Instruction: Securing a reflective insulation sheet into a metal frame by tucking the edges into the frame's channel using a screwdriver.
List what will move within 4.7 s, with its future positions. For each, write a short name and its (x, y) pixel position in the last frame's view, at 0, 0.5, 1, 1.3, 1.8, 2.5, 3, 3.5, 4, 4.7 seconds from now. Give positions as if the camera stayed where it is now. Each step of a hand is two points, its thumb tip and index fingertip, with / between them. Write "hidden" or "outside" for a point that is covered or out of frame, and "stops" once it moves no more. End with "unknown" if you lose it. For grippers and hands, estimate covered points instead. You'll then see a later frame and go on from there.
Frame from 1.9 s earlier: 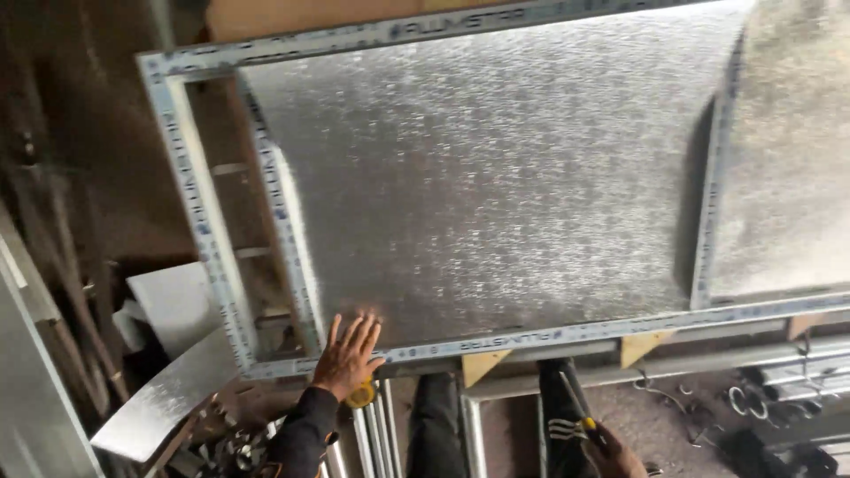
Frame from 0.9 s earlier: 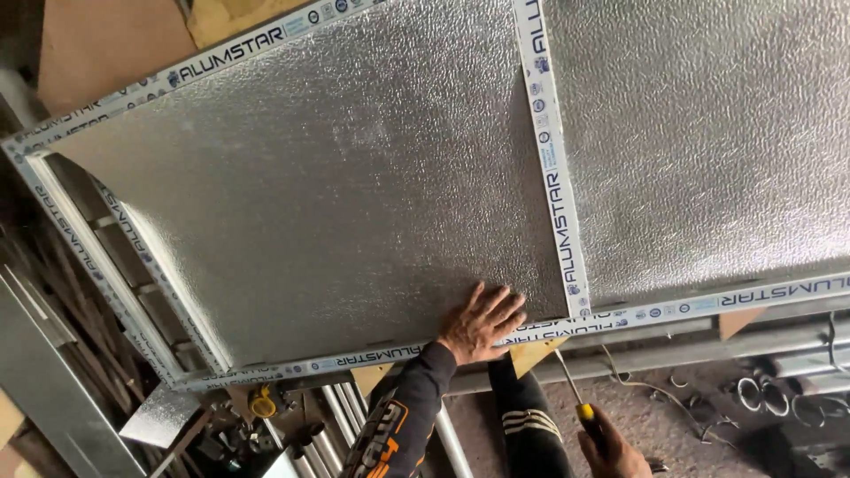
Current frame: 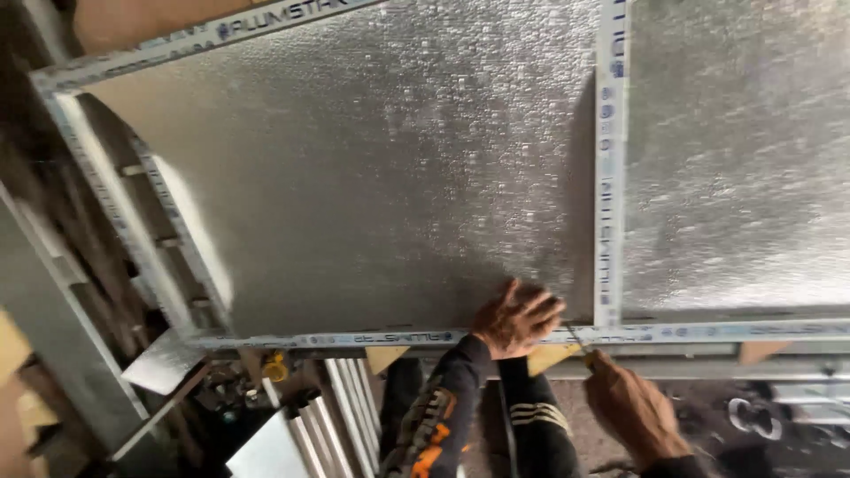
yellow and black screwdriver: (591, 357) (600, 356) (587, 354) (588, 355) (618, 344) (604, 352) (647, 365) (626, 321) (608, 238) (669, 332)
reflective insulation sheet: (392, 179) (406, 183) (394, 181) (389, 180) (389, 181) (408, 177) (448, 215) (442, 277) (406, 188) (394, 184)
left hand: (540, 348)/(559, 316) (534, 348)/(556, 314) (536, 353)/(559, 316) (537, 354)/(560, 315) (541, 352)/(556, 301) (474, 82)/(442, 18) (399, 84)/(374, 85) (338, 190)/(339, 184) (427, 47)/outside (537, 345)/(560, 318)
right hand: (598, 380)/(588, 373) (605, 378)/(602, 372) (595, 370)/(587, 367) (596, 370)/(589, 362) (623, 356)/(619, 354) (583, 373)/(602, 369) (626, 378)/(631, 378) (613, 333)/(632, 314) (587, 254)/(613, 250) (633, 320)/(654, 320)

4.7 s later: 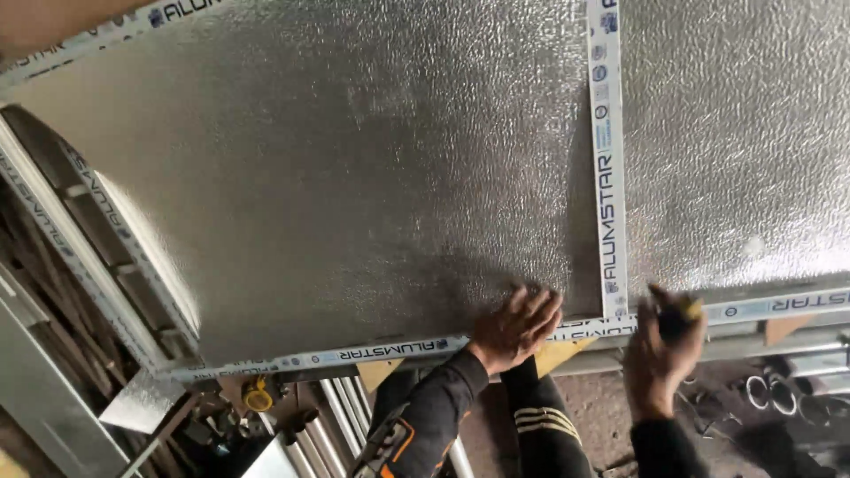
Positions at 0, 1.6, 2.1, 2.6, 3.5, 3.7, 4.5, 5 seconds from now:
yellow and black screwdriver: (684, 311) hidden (584, 342) (556, 341) (624, 376) (625, 373) (621, 353) (618, 376)
reflective insulation sheet: (365, 179) (403, 177) (413, 187) (399, 190) (372, 190) (358, 192) (352, 195) (349, 202)
aluminium door frame: (606, 113) (607, 120) (608, 118) (586, 113) (594, 134) stops
left hand: (539, 340)/(560, 308) (560, 328)/(577, 307) (569, 335)/(584, 312) (561, 334)/(576, 313) (555, 333)/(572, 320) (561, 332)/(580, 320) (556, 336)/(581, 325) (558, 345)/(579, 325)

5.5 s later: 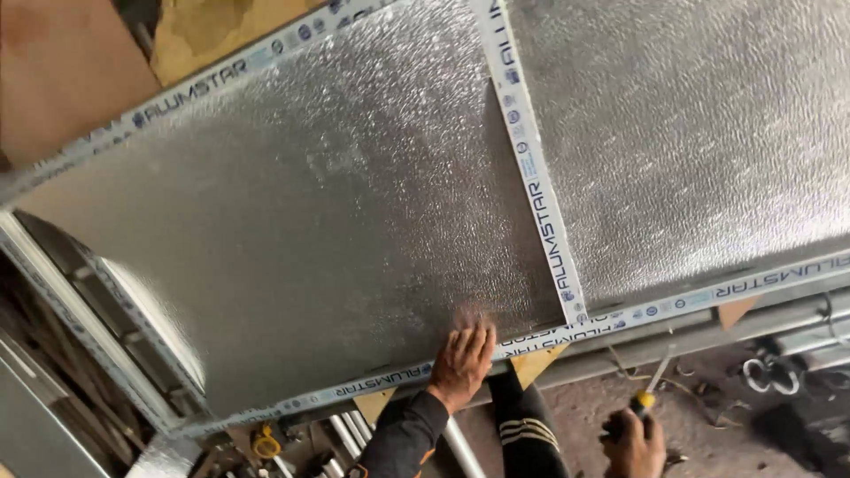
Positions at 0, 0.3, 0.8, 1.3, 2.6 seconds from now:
yellow and black screwdriver: (644, 400) (574, 348) hidden hidden hidden
reflective insulation sheet: (332, 232) (362, 226) (374, 249) (373, 253) (350, 240)
aluminium door frame: (525, 147) (525, 147) (512, 125) (507, 124) (525, 147)
left hand: (485, 348)/(493, 328) (492, 353)/(499, 342) (496, 358)/(502, 340) (497, 356)/(500, 339) (526, 348)/(544, 329)
right hand: (617, 414)/(622, 408) (562, 364)/(565, 363) (530, 321)/(530, 326) (535, 315)/(529, 314) (604, 335)/(643, 324)

